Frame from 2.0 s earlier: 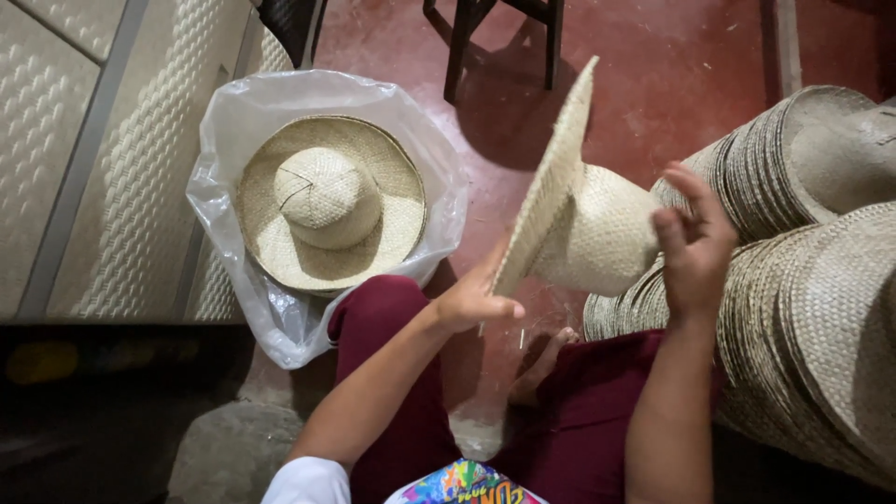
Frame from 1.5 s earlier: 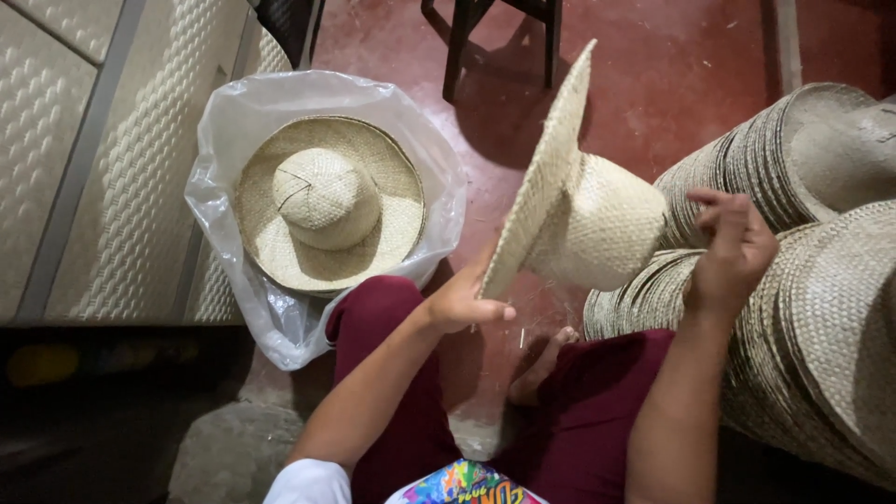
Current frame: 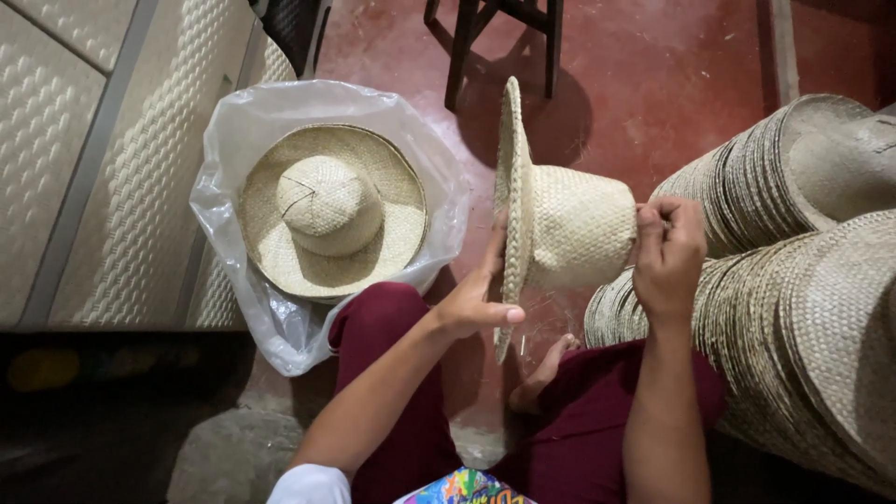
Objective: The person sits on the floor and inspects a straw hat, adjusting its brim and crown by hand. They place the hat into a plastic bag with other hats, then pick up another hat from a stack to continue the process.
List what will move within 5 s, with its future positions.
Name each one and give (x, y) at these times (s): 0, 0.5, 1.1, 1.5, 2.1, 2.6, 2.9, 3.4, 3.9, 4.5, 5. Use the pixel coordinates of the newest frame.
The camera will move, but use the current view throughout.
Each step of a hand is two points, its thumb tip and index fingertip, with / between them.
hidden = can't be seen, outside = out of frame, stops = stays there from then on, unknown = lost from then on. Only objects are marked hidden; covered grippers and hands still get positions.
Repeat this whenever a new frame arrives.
woven straw hat: (554, 224) (550, 218) (551, 237) (550, 239) (547, 245) (557, 222) (555, 235) (549, 249) (572, 275) (592, 211) (592, 223)
left hand: (524, 324)/(507, 204) (500, 298)/(504, 204) (484, 276)/(511, 228) (467, 272)/(505, 242) (492, 260)/(520, 215) (477, 279)/(513, 248) (460, 241)/(511, 225) (455, 251)/(494, 228) (460, 224)/(475, 230) (499, 252)/(475, 173) (552, 299)/(502, 188)
right hand: (649, 205)/(646, 218) (679, 206)/(668, 195) (682, 203)/(665, 226) (614, 253)/(618, 188) (604, 252)/(609, 228) (666, 239)/(653, 182) (612, 299)/(633, 199) (700, 238)/(697, 202) (707, 214)/(694, 226) (729, 211)/(715, 224) (684, 213)/(675, 221)

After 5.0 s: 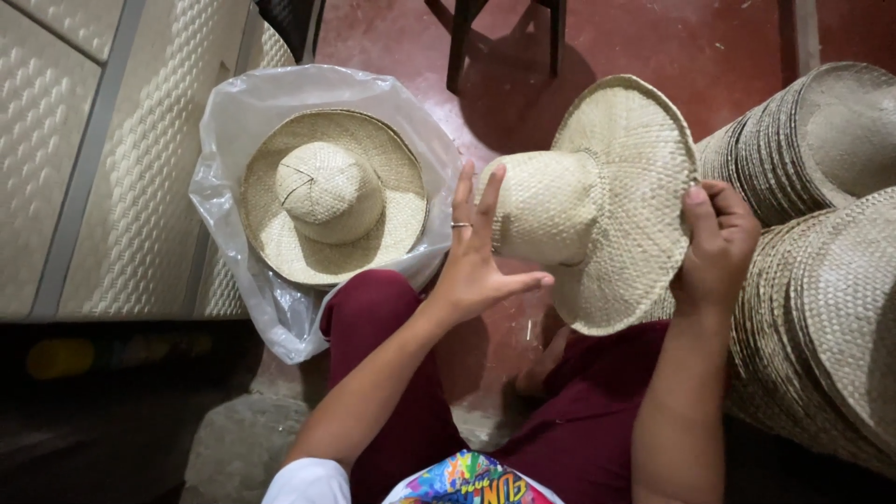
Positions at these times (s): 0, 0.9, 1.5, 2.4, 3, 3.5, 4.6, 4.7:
woven straw hat: (596, 204) (560, 190) (565, 200) (576, 220) (589, 215) (584, 233) (590, 219) (589, 222)
left hand: (554, 283)/(501, 169) (528, 161)/(516, 131) (531, 153)/(517, 154) (551, 176)/(536, 178) (515, 140)/(493, 165) (559, 204)/(560, 197) (525, 160)/(538, 165) (538, 180)/(542, 172)
right hand: (693, 192)/(683, 200) (631, 213)/(638, 200) (631, 217)/(637, 202) (657, 228)/(661, 216) (682, 230)/(690, 218) (668, 240)/(672, 228) (689, 242)/(698, 226) (688, 243)/(694, 227)

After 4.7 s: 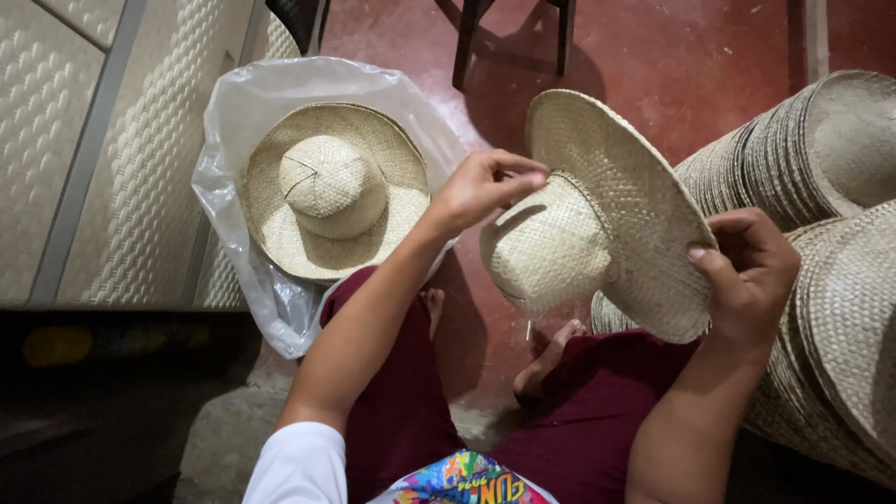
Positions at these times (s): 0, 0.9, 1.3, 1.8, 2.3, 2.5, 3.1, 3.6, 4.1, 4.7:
woven straw hat: (596, 224) (584, 240) (573, 258) (591, 227) (598, 223) (601, 231) (587, 195) (600, 181) (603, 230) (601, 225)
left hand: (546, 181)/(550, 173) (542, 215)/(581, 155) (551, 232)/(606, 189) (522, 198)/(553, 140) (530, 198)/(558, 142) (538, 199)/(565, 148) (520, 159)/(533, 109) (577, 224)/(591, 144) (544, 189)/(564, 145) (563, 178)/(576, 158)
right hand: (697, 249)/(703, 233) (587, 236)/(577, 224) (608, 195)/(621, 172) (641, 191)/(644, 188) (572, 208)/(576, 209) (589, 209)/(589, 218) (548, 288)/(549, 222) (585, 181)/(610, 152) (562, 196)/(595, 166) (564, 200)/(567, 202)

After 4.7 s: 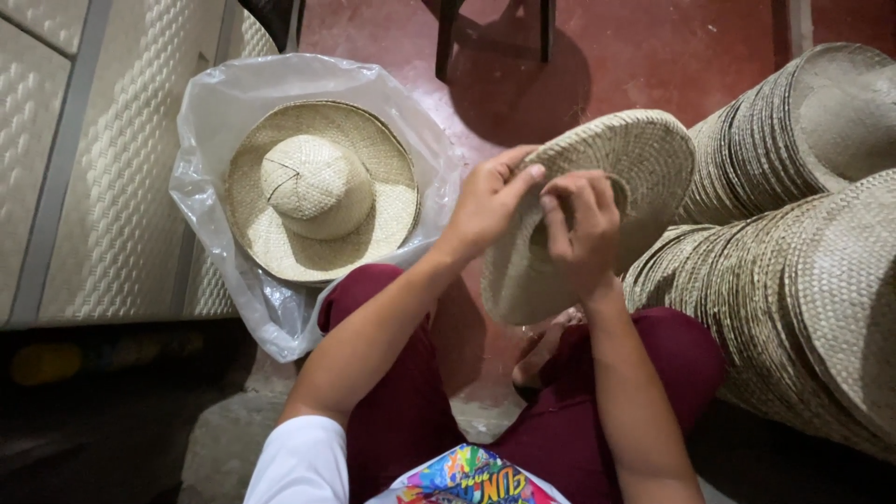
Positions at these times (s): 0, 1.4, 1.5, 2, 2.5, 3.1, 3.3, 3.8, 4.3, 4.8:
woven straw hat: (585, 216) (550, 243) (542, 247) (562, 209) (572, 194) (576, 131) (562, 165) (570, 164) (570, 175) (579, 193)
left hand: (545, 169)/(557, 149) (547, 210)/(574, 179) (538, 230)/(570, 164) (482, 159)/(498, 112) (476, 151)/(489, 99) (533, 187)/(554, 151) (477, 135)/(494, 103) (435, 113)/(447, 77) (452, 120)/(466, 85) (476, 135)/(498, 101)
right hand: (547, 191)/(550, 194) (560, 183)/(579, 154) (589, 166)/(606, 152) (646, 176)/(628, 174) (506, 263)/(523, 206) (601, 166)/(597, 147) (608, 180)/(594, 150) (652, 180)/(639, 161) (521, 214)/(516, 165) (516, 205)/(510, 196)

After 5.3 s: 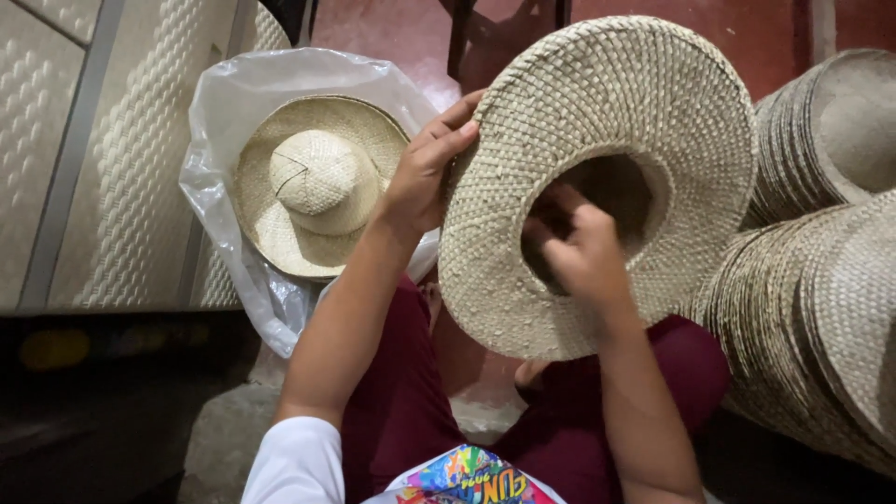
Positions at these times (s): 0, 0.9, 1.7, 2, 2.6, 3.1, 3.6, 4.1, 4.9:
woven straw hat: (596, 190) (551, 165) (611, 118) (559, 139) (461, 149) (278, 185) (273, 186) (283, 181) (287, 187)
left hand: (479, 129)/(500, 94) (468, 117)/(478, 92) (434, 114)/(409, 54) (429, 106)/(447, 85) (390, 163)/(393, 120) (244, 257)/(233, 223) (214, 243)/(191, 195) (202, 247)/(176, 182) (327, 182)/(286, 119)
right hand: (522, 221)/(523, 185) (488, 301)/(537, 166) (728, 181)/(724, 137) (682, 162)/(777, 135) (522, 196)/(577, 90) (345, 192)/(285, 81) (291, 190)/(234, 114) (262, 208)/(223, 136) (289, 216)/(257, 143)

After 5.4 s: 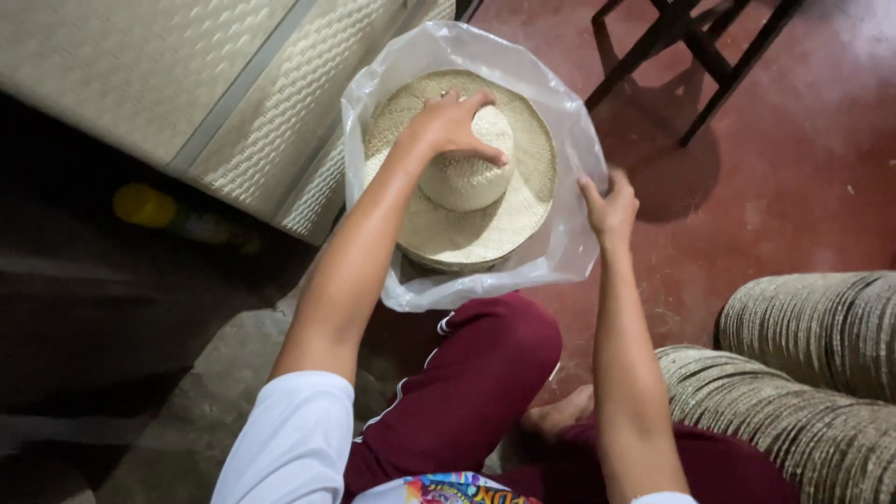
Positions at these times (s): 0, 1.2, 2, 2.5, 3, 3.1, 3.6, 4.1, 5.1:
woven straw hat: (459, 165) (490, 177) (501, 195) (498, 185) (503, 188) (504, 189) (506, 184) (503, 187) (500, 192)
left hand: (506, 164)/(496, 99) (455, 151)/(473, 139) (449, 187)/(468, 154) (460, 287)/(450, 258) (464, 276)/(456, 261) (481, 214)/(472, 208) (546, 105)/(524, 112) (561, 138)/(541, 149) (541, 116)/(548, 118)
right hand: (581, 177)/(600, 167) (544, 137)/(539, 122) (538, 191)/(542, 172) (541, 215)/(541, 179) (507, 272)/(527, 229) (517, 277)/(529, 235) (560, 169)/(560, 139) (544, 183)/(551, 148) (573, 173)/(576, 174)

